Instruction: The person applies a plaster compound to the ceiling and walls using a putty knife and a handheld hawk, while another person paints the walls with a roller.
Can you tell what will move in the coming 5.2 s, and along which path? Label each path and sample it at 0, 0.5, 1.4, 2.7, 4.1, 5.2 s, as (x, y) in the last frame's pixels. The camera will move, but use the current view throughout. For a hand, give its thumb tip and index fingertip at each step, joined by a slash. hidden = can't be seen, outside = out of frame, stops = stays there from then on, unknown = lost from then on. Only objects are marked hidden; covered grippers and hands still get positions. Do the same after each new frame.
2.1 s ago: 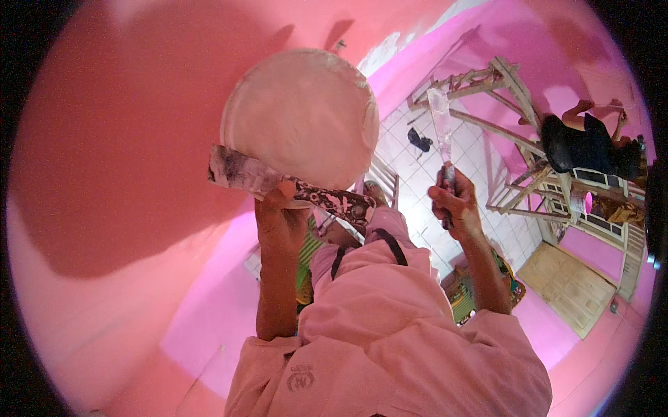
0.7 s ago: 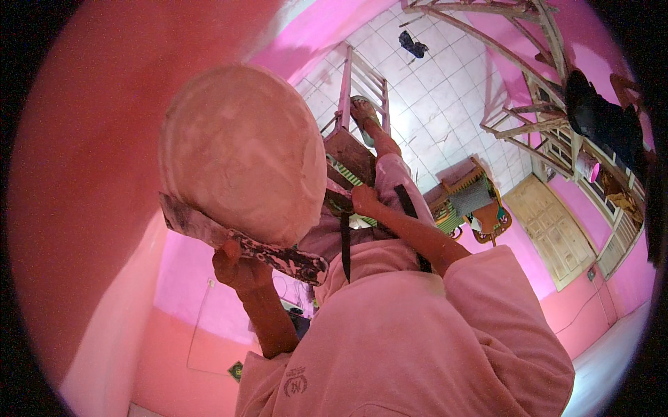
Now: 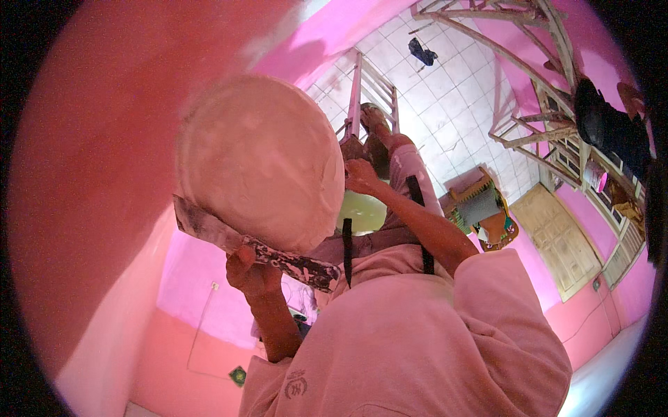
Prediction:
round plaster hawk lid: (261, 167) (262, 173) (273, 186) (271, 316) hidden outside
putty knife with dark handle: (347, 170) hidden hidden (553, 386) hidden hidden
wide scraper with plaster-speckled handle: (253, 248) (255, 248) (264, 255) (242, 353) outside (152, 408)
left hand: (243, 249)/(232, 215) (248, 241)/(237, 216) (254, 278)/(241, 239) (275, 375)/(213, 311) unknown
right hand: (340, 177)/(343, 172) (326, 158)/(327, 153) (348, 166)/(347, 152) (556, 393)/(575, 384) outside unknown

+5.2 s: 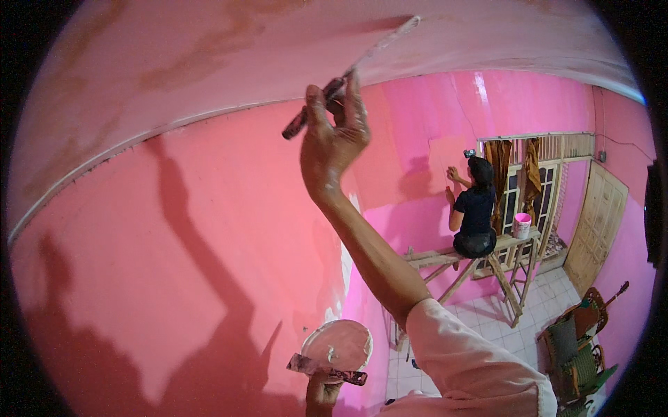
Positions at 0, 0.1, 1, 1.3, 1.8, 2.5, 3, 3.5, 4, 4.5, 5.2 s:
putty knife with dark handle: (350, 75) (328, 76) (368, 91) (380, 82) (379, 81) (424, 62) (427, 76) (385, 87) (412, 49) (448, 60) (408, 79)
left hand: (326, 368)/(327, 354) (325, 370)/(326, 361) (331, 377)/(328, 374) (338, 380)/(334, 379) (338, 378)/(334, 376) (337, 377)/(332, 377) (341, 378)/(336, 375) (342, 378)/(338, 376) (335, 379)/(335, 375) (340, 378)/(337, 375) (340, 382)/(338, 379)
right hand: (317, 92)/(345, 71) (297, 97)/(324, 77) (338, 117)/(366, 87) (353, 108)/(380, 77) (361, 106)/(388, 77) (395, 75)/(425, 56) (398, 90)/(429, 67) (372, 114)/(392, 81) (386, 67)/(417, 46) (420, 78)/(450, 55) (385, 101)/(410, 73)

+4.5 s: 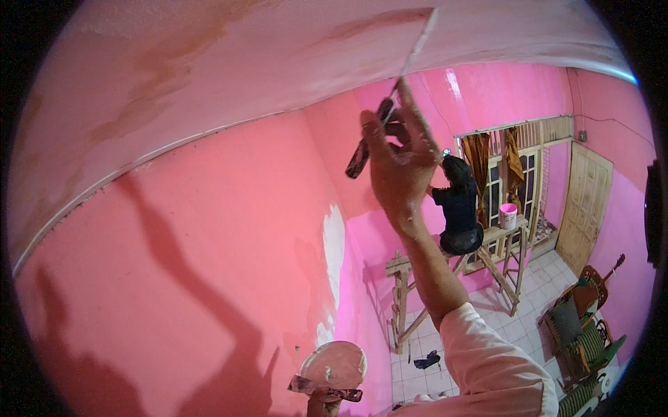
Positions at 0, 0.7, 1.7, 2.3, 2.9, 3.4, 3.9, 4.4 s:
putty knife with dark handle: (392, 94) (354, 116) (350, 102) (350, 102) (379, 101) (318, 121) (334, 95) (363, 92)
right hand: (361, 121)/(395, 86) (331, 145)/(355, 109) (325, 129)/(357, 94) (323, 132)/(350, 94) (356, 124)/(382, 92) (310, 152)/(330, 109) (314, 128)/(342, 88) (338, 105)/(362, 85)

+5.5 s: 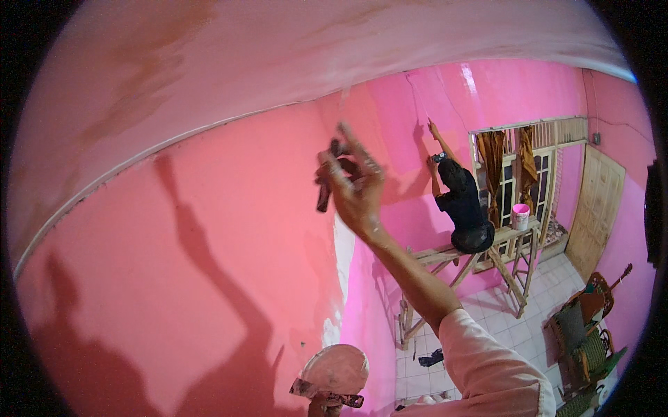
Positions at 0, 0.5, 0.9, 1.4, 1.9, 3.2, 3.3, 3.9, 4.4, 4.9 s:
round plaster hawk lid: (336, 370) (335, 368) (334, 369) (336, 367) (334, 367) (312, 371) (311, 370) (309, 373) (319, 373) (325, 375)
putty knife with dark handle: (333, 149) (321, 139) (375, 99) (372, 138) (273, 212) (385, 350) (384, 349) (379, 352) (371, 356) (362, 367)
left hand: (333, 398)/(325, 400) (332, 398)/(324, 399) (334, 399)/(326, 399) (332, 398)/(326, 399) (334, 400)/(330, 398) (327, 394)/(312, 385) (328, 393)/(313, 384) (327, 397)/(311, 388) (329, 398)/(316, 387) (329, 398)/(322, 385)
right hand: (324, 154)/(341, 123) (315, 162)/(327, 128) (349, 134)/(379, 96) (351, 156)/(375, 116) (285, 241)/(280, 212) (402, 351)/(392, 344) (400, 352)/(389, 345) (393, 354)/(383, 347) (385, 356)/(373, 353) (378, 371)/(372, 363)

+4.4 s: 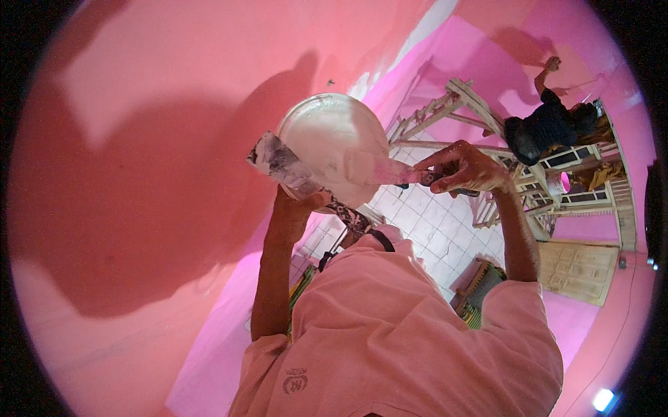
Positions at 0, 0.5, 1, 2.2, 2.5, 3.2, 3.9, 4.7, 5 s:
round plaster hawk lid: (332, 148) (337, 155) (352, 143) (354, 138) (359, 150) (359, 164) (359, 166) (348, 164) (339, 161)
putty knife with dark handle: (415, 175) (390, 176) (399, 193) hidden hidden hidden hidden hidden hidden
wide scraper with plaster-speckled handle: (310, 188) (313, 186) (320, 174) (307, 171) (315, 181) (316, 189) (317, 191) (312, 189) (307, 192)
left hand: (324, 197)/(313, 164) (325, 195)/(321, 165) (322, 177)/(323, 157) (300, 170)/(313, 142) (307, 181)/(322, 152) (316, 198)/(327, 173) (316, 194)/(321, 174) (310, 194)/(314, 188) (303, 191)/(303, 183)
right hand: (434, 193)/(419, 171) (409, 201)/(403, 180) (412, 226)/(409, 205) unknown

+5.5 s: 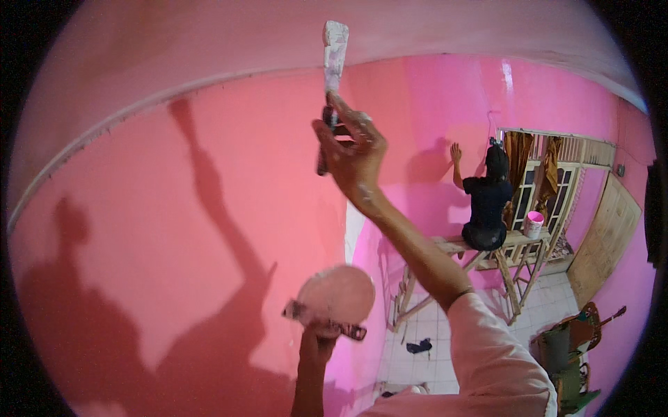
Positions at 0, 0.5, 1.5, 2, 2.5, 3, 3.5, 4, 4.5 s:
round plaster hawk lid: (337, 297) (325, 295) (325, 308) (318, 313) (317, 318) (323, 326) stops
putty knife with dark handle: (331, 96) (382, 293) (389, 318) (401, 316) (388, 320) (378, 314) (394, 304) (394, 316) (382, 326)
wide scraper with plaster-speckled handle: (324, 321) (322, 320) (328, 336) (326, 339) (329, 345) (324, 355) stops
left hand: (325, 326)/(323, 319) (323, 319)/(321, 312) (324, 337)/(319, 335) (329, 337)/(317, 330) (338, 348)/(326, 340) (329, 354)/(322, 347) (326, 356)/(316, 342) (330, 352)/(318, 340) (328, 355)/(320, 347)
right hand: (321, 126)/(334, 96) (401, 306)/(395, 291) (405, 319)/(404, 325) (416, 316)/(417, 327) (398, 319)/(406, 333) (385, 311)/(395, 320) (401, 298)/(414, 303) (400, 314)/(410, 316) (389, 331)/(394, 333)

